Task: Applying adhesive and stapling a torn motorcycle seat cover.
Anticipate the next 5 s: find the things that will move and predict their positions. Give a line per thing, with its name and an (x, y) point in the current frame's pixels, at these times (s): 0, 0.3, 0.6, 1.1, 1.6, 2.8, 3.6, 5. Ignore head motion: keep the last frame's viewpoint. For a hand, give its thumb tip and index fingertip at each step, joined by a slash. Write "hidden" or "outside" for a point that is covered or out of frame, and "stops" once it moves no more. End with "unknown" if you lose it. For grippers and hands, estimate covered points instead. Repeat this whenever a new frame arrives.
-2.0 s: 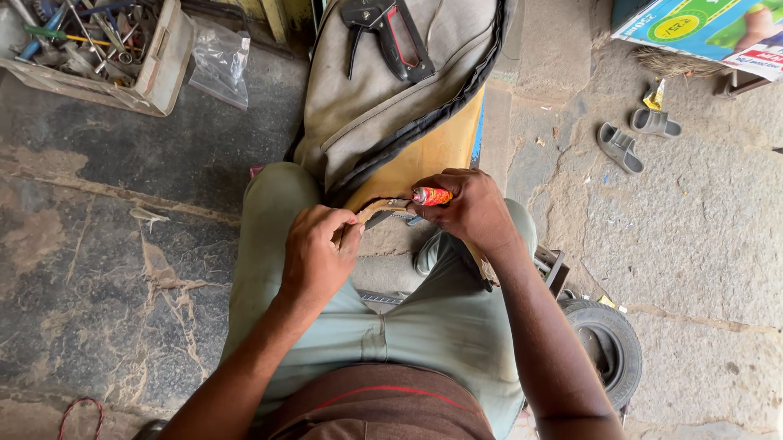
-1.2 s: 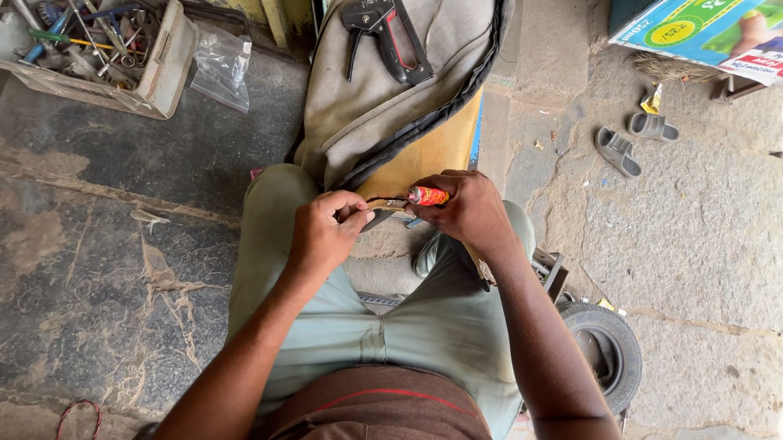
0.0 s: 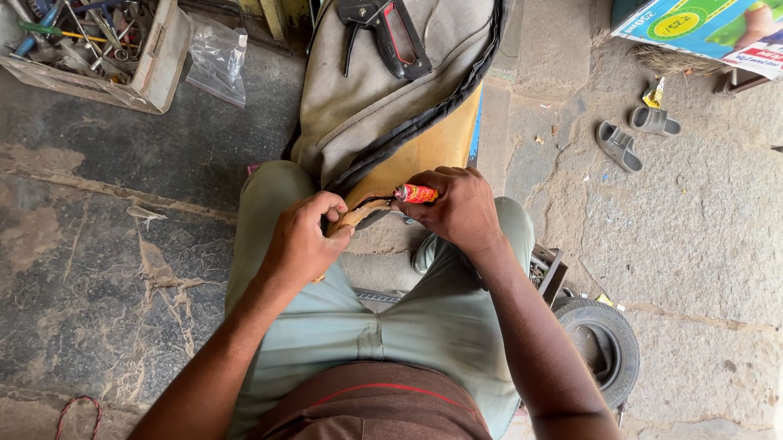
red and yellow adhesive tube: (417, 193) (418, 193) (418, 194) (424, 194) (511, 185) (451, 195) (447, 194) (370, 198)
left hand: (349, 229)/(340, 209) (352, 223)/(356, 211) (355, 218)/(354, 210) (353, 217)/(345, 204) (353, 216)/(345, 205) (352, 218)/(345, 207) (350, 216)/(344, 206) (356, 219)/(329, 175)
right hand: (395, 205)/(414, 185) (395, 205)/(415, 186) (394, 206)/(414, 186) (400, 209)/(413, 186) (478, 194)/(485, 191) (422, 211)/(436, 191) (421, 211)/(434, 188) (393, 197)/(383, 183)

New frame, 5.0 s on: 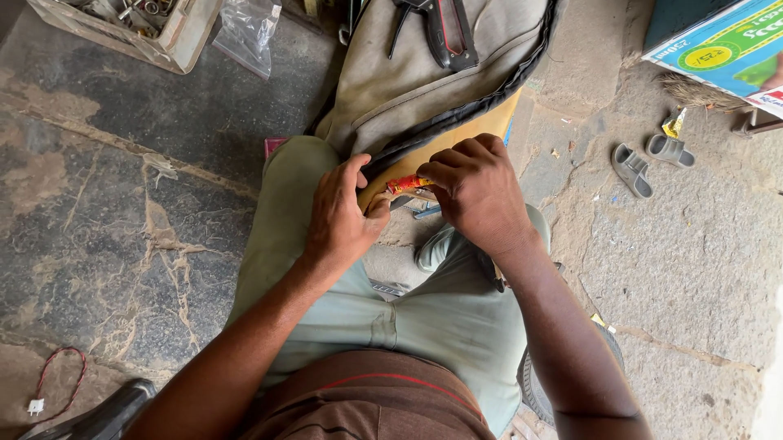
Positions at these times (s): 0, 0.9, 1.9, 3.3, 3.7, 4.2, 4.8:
red and yellow adhesive tube: (407, 185) (411, 184) (399, 179) (390, 198) (390, 199) (503, 162) (428, 223)
left hand: (384, 204)/(366, 155) (385, 204)/(367, 155) (381, 230)/(354, 180) (374, 219)/(363, 204) stops
right hand: (430, 187)/(423, 171) (437, 188)/(425, 176) (407, 191)/(411, 172) (422, 201)/(404, 186) (424, 201)/(407, 187) (495, 175)/(507, 158) (427, 234)/(426, 213)

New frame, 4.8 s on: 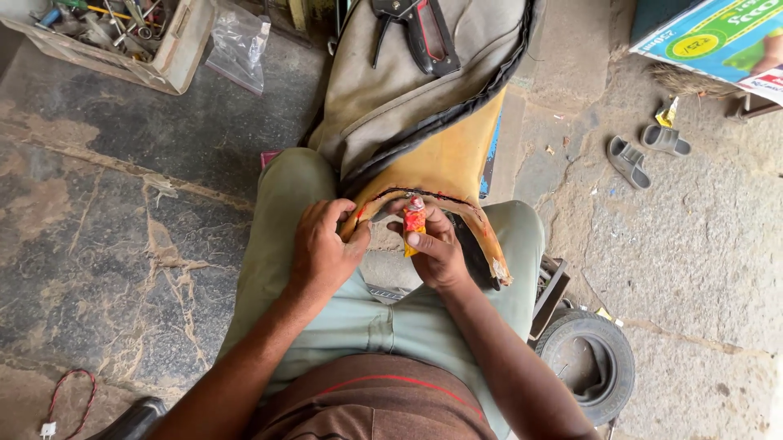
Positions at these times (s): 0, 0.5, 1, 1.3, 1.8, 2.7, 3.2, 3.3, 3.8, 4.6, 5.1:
red and yellow adhesive tube: (414, 225) (411, 219) (411, 221) (408, 226) (402, 224) (516, 209) (513, 207) (515, 210) (515, 208) (583, 219) (409, 234)
left hand: (364, 225)/(351, 207) (363, 231)/(347, 211) (365, 235)/(346, 208) (346, 268)/(331, 230) (346, 269)/(337, 237) (353, 189)/(363, 193) (363, 190)/(368, 195) (362, 191)/(367, 196) (365, 192)/(370, 197) (356, 212)/(352, 206) (368, 259)/(340, 196)
right hand: (413, 236)/(412, 215) (404, 231)/(406, 210) (404, 236)/(413, 219) (398, 240)/(409, 226) (395, 241)/(406, 227) (505, 218)/(501, 193) (504, 217)/(501, 196) (505, 219)/(501, 197) (505, 215)/(500, 195) (567, 224)/(574, 210) (406, 245)/(408, 229)

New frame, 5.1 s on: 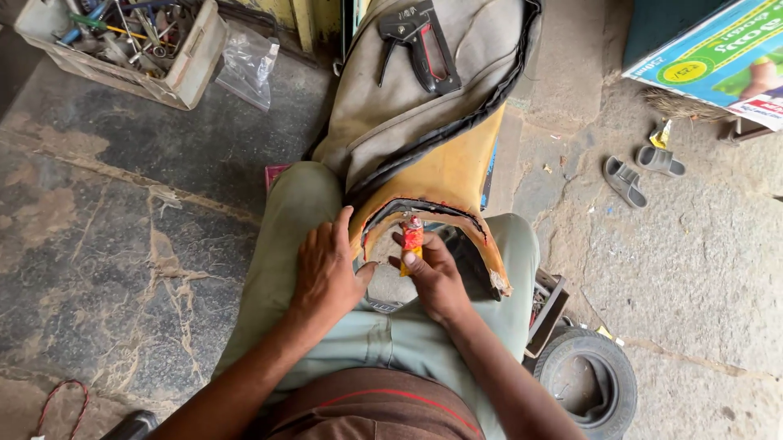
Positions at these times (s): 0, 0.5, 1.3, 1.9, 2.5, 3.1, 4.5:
red and yellow adhesive tube: (412, 244) (427, 231) (409, 219) (413, 218) (425, 221) (423, 221) (405, 233)
left hand: (372, 268)/(347, 206) (380, 261)/(360, 202) (376, 237)/(361, 201) (376, 239)/(366, 215) (372, 241)/(367, 221) (370, 248)/(356, 208) (369, 240)/(367, 220)
right hand: (410, 255)/(411, 239) (420, 240)/(421, 223) (404, 230)/(406, 214) (404, 231)/(404, 214) (419, 232)/(418, 215) (416, 232)/(419, 219) (402, 248)/(394, 226)

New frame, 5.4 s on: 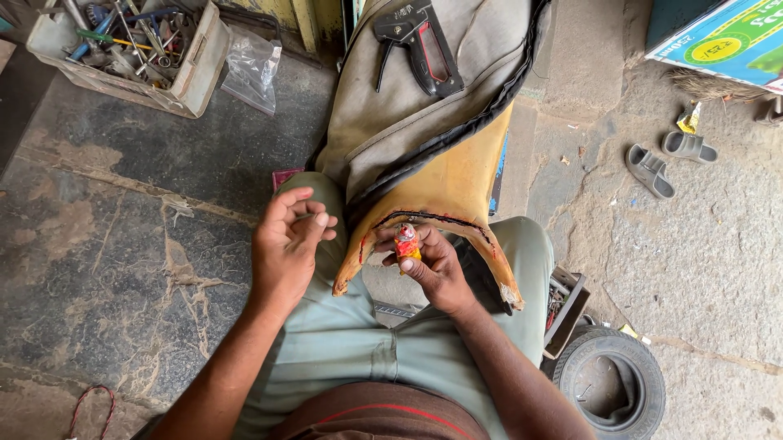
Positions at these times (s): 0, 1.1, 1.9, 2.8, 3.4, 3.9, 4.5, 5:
red and yellow adhesive tube: (407, 246) (399, 239) (397, 240) (395, 238) (392, 237) (402, 228) (452, 147) (458, 146)
small black tube cap: hidden hidden (377, 201) hidden hidden hidden (408, 140) hidden
left hand: (323, 215)/(314, 192) (380, 215)/(380, 188) (379, 209)/(384, 189) (390, 223)/(403, 203) (395, 215)/(392, 203) (392, 204)/(389, 196) (404, 141)/(402, 126) (411, 128)/(413, 124)
right hand: (402, 262)/(398, 243) (395, 257)/(400, 243) (393, 259)/(397, 244) (390, 255)/(399, 242) (388, 256)/(395, 241) (396, 246)/(406, 236) (452, 166)/(467, 149) (470, 162)/(485, 139)

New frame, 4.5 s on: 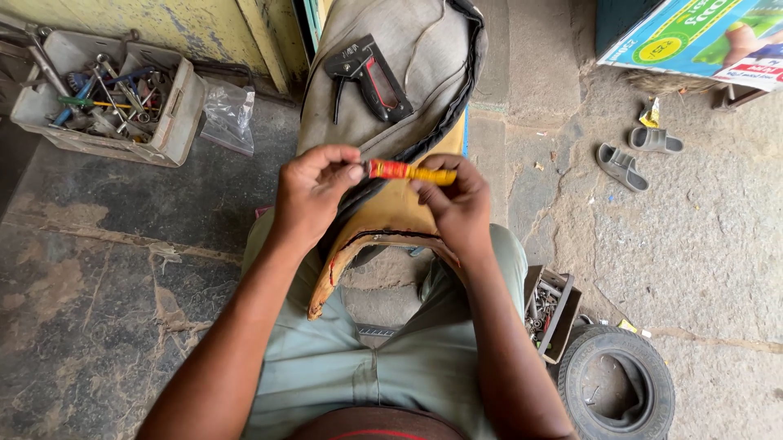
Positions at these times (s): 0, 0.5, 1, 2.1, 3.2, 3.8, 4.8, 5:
red and yellow adhesive tube: (407, 171) (412, 169) (403, 166) (402, 163) (416, 162) (408, 159) (512, 187) (545, 192)
small black tube cap: (365, 169) hidden hidden (376, 140) (390, 137) (387, 134) (516, 150) (583, 158)
left hand: (360, 171)/(358, 157) (365, 158)/(369, 153) (360, 149)/(366, 141) (397, 158)/(393, 136) (384, 148)/(384, 124) (365, 159)/(362, 135) (402, 251)/(407, 223) (403, 250)/(407, 227)
right hand: (410, 188)/(422, 172) (424, 183)/(437, 161) (424, 181)/(431, 163) (406, 182)/(403, 184) (417, 176)/(422, 165) (405, 184)/(407, 176) (504, 202)/(503, 188) (540, 210)/(535, 193)

